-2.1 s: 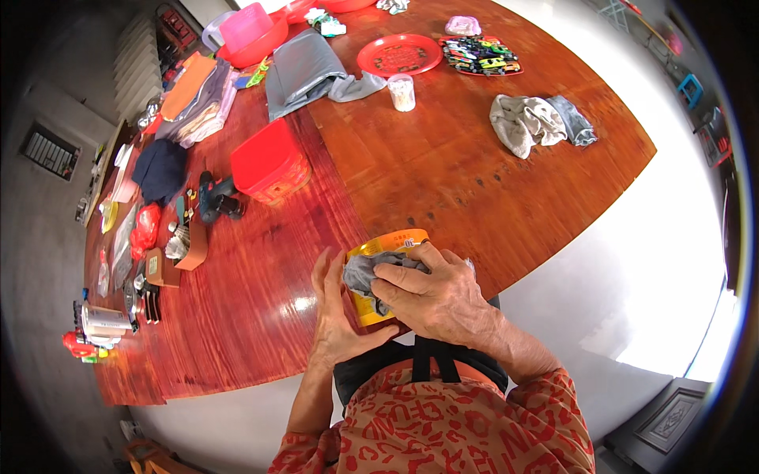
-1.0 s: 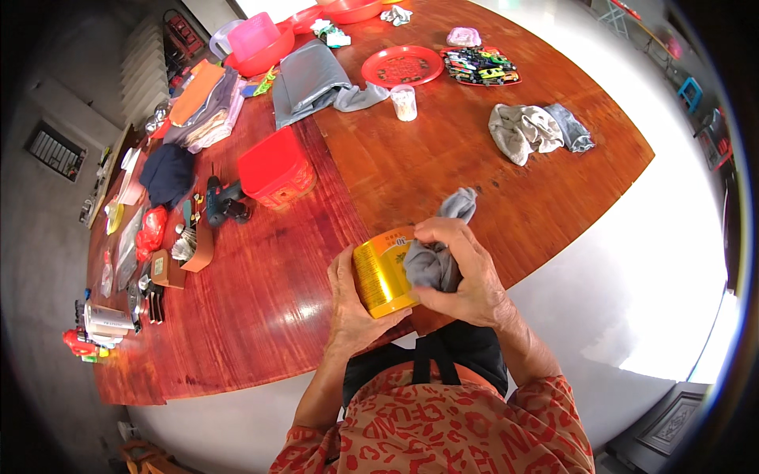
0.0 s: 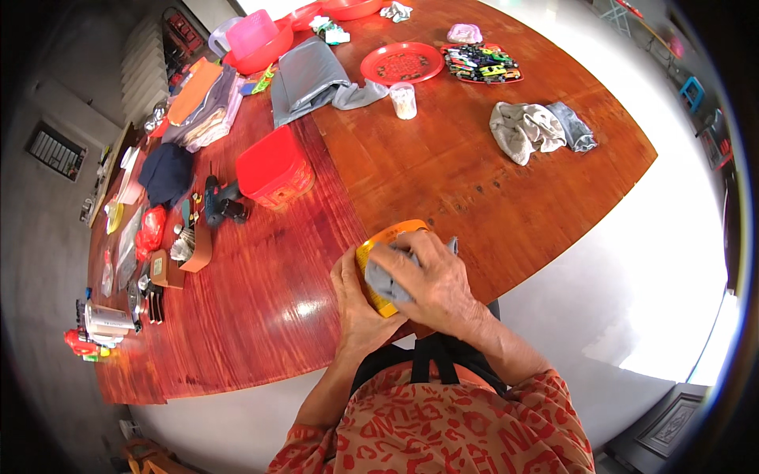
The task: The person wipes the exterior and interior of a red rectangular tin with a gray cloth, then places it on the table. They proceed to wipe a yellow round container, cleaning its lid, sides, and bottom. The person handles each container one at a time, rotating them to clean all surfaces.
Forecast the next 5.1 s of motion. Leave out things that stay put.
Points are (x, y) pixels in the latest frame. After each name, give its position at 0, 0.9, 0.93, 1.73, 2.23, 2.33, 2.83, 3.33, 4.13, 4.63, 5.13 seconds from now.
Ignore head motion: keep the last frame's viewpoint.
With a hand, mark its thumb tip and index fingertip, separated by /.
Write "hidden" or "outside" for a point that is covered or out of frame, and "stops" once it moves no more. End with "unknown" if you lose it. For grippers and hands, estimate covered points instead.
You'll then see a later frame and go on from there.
yellow round container: (397, 268) (400, 269) (399, 268) (393, 270) (388, 273) (386, 274) (380, 279) (379, 276) (381, 276) (394, 280) (391, 283)
gray wiping cloth: (389, 271) (369, 267) (373, 262) (374, 282) (431, 243) (411, 249) (400, 240) (395, 247) (405, 251) (400, 266) (386, 274)
left hand: (415, 300)/(357, 248) (418, 300)/(363, 247) (418, 299)/(360, 246) (410, 305)/(343, 253) (404, 304)/(338, 258) (403, 303)/(336, 259) (396, 310)/(331, 265) (401, 306)/(333, 263) (397, 311)/(342, 250) (411, 312)/(356, 250) (409, 317)/(354, 256)
right hand: (390, 283)/(378, 251) (376, 278)/(353, 254) (379, 272)/(358, 245) (383, 288)/(366, 253) (424, 250)/(427, 210) (408, 260)/(408, 223) (401, 249)/(396, 210) (399, 259)/(394, 219) (407, 264)/(395, 224) (407, 276)/(391, 241) (394, 281)/(379, 251)

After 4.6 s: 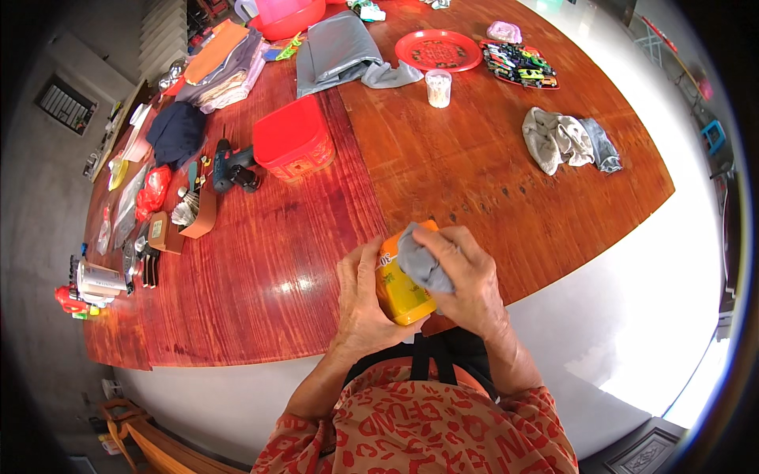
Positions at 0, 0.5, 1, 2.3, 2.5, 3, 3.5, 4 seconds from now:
yellow round container: (412, 274) (408, 276) (408, 274) (392, 275) (392, 276) (386, 280) stops
gray wiping cloth: (423, 261) (408, 268) (442, 239) (415, 295) (444, 269) (399, 274) (427, 243) (378, 310)
left hand: (423, 308)/(378, 237) (420, 313)/(374, 243) (415, 311)/(366, 245) (401, 313)/(347, 252) (399, 314)/(346, 254) (393, 320)/(340, 256) (394, 320)/(339, 256) (397, 327)/(350, 249)
right hand: (427, 272)/(419, 234) (414, 276)/(405, 243) (440, 249)/(435, 213) (422, 303)/(418, 267) (440, 283)/(440, 243) (403, 281)/(395, 246) (421, 252)/(417, 220) (390, 311)/(371, 286)

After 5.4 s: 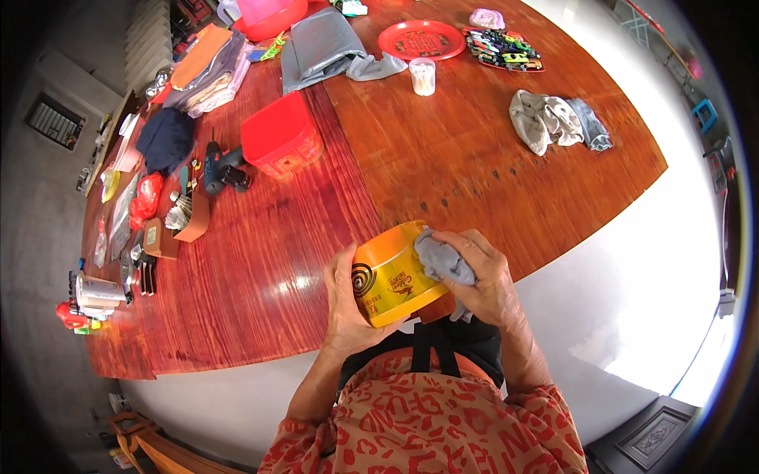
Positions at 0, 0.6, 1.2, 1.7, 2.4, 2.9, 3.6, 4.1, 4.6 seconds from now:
yellow round container: (398, 274) (407, 262) (395, 272) (392, 273) (393, 268) (380, 258) (410, 248) (413, 245) (417, 244)
gray wiping cloth: (444, 261) (390, 315) (449, 252) (424, 227) (445, 247) (456, 282) (450, 274) (428, 211) (456, 226)
left hand: (406, 308)/(355, 246) (411, 304)/(357, 238) (397, 310)/(345, 246) (395, 310)/(343, 245) (373, 302)/(340, 238) (354, 267)/(363, 245) (387, 253)/(371, 227) (392, 251)/(372, 225) (398, 248)/(375, 218)
right hand: (444, 274)/(438, 235) (403, 320)/(385, 290) (445, 262)/(439, 225) (416, 238)/(409, 201) (441, 268)/(426, 228) (444, 298)/(442, 264) (458, 284)/(447, 256) (443, 220)/(427, 191) (465, 237)/(453, 206)

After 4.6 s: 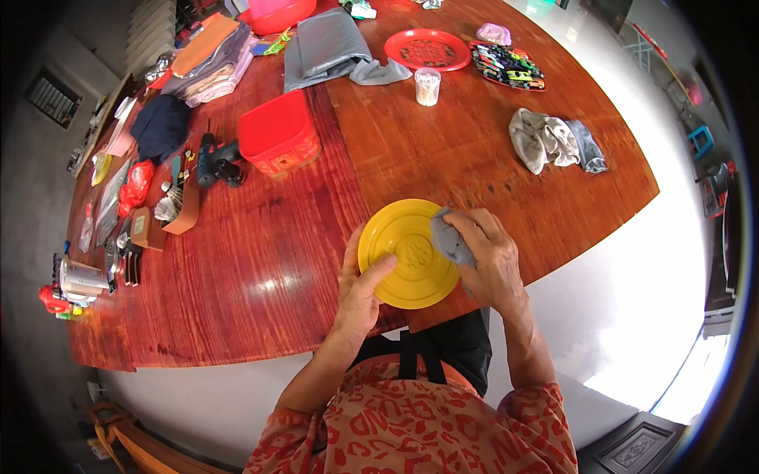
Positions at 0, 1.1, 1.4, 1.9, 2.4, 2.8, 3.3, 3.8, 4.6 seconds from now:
yellow round container: (410, 254) (411, 253) (410, 246) (414, 243) (420, 240) (423, 244) (421, 240) (424, 236) (425, 236)
gray wiping cloth: (451, 238) (425, 299) (425, 257) (405, 281) (417, 220) (404, 217) (402, 211) (398, 258) (443, 278)
left hand: (392, 256)/(369, 224) (388, 256)/(366, 225) (390, 248)/(364, 215) (347, 230)/(379, 220) (365, 228)/(381, 217) (366, 227)/(386, 217) (363, 221)/(393, 217) (369, 219)/(399, 219) (375, 216)/(397, 216)
right hand: (459, 249)/(450, 218) (435, 304)/(420, 282) (435, 260)/(422, 234) (417, 280)/(395, 261) (427, 234)/(421, 196) (413, 234)/(398, 200) (413, 222)/(399, 192) (403, 273)/(385, 255) (445, 290)/(426, 272)

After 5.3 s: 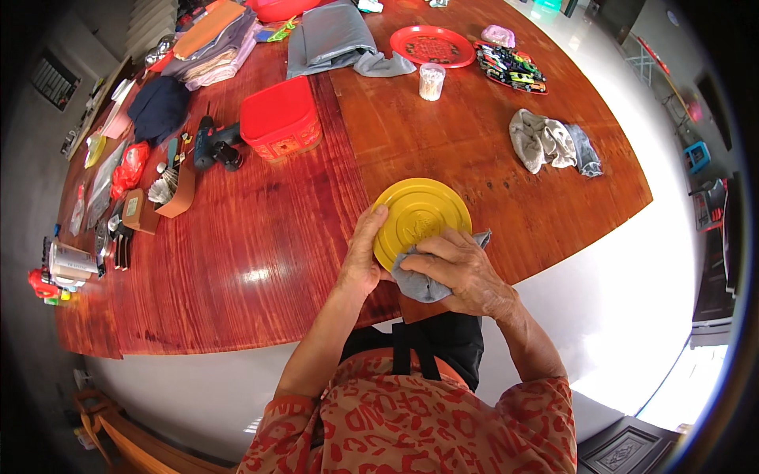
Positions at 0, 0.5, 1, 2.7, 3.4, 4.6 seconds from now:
yellow round container: (422, 228) (420, 229) (418, 228) (417, 244) (423, 249) (417, 246)
gray wiping cloth: (421, 275) (412, 214) (408, 250) (455, 214) (453, 213) (432, 207)
left hand: (378, 206)/(391, 201) (376, 206)/(388, 208) (374, 205)/(387, 200) (411, 288)/(424, 290) (417, 292)/(430, 296) (424, 298)/(378, 222)
right hand: (425, 287)/(405, 264) (421, 223)/(410, 192) (415, 264)/(412, 230) (464, 233)/(453, 201) (460, 227)/(444, 200) (443, 222)/(426, 194)

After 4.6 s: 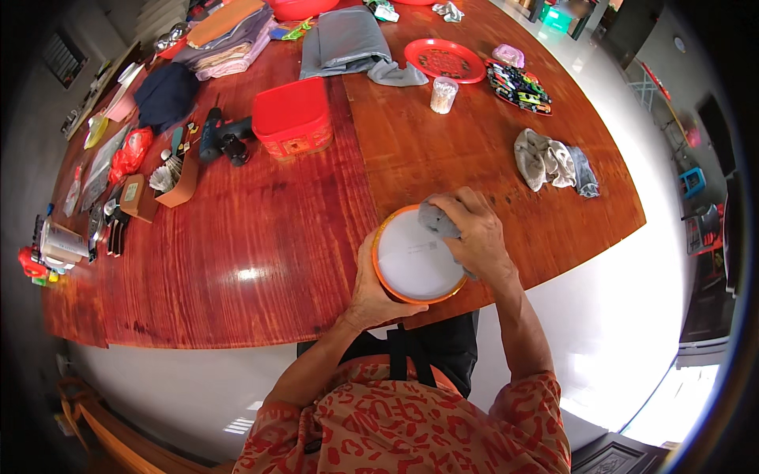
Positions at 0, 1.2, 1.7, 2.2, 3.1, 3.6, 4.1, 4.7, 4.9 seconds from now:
gray wiping cloth: (439, 217) (391, 256) (406, 255) (428, 261) (393, 275) (412, 288) (395, 282) (440, 231) (452, 253)
right hand: (448, 232)/(434, 203) (401, 264)/(382, 240) (424, 265)/(403, 235) (443, 277)/(425, 249) (413, 286)/(385, 261) (427, 303)/(404, 283) (412, 289)/(391, 262) (456, 240)/(451, 215) (466, 269)/(470, 254)

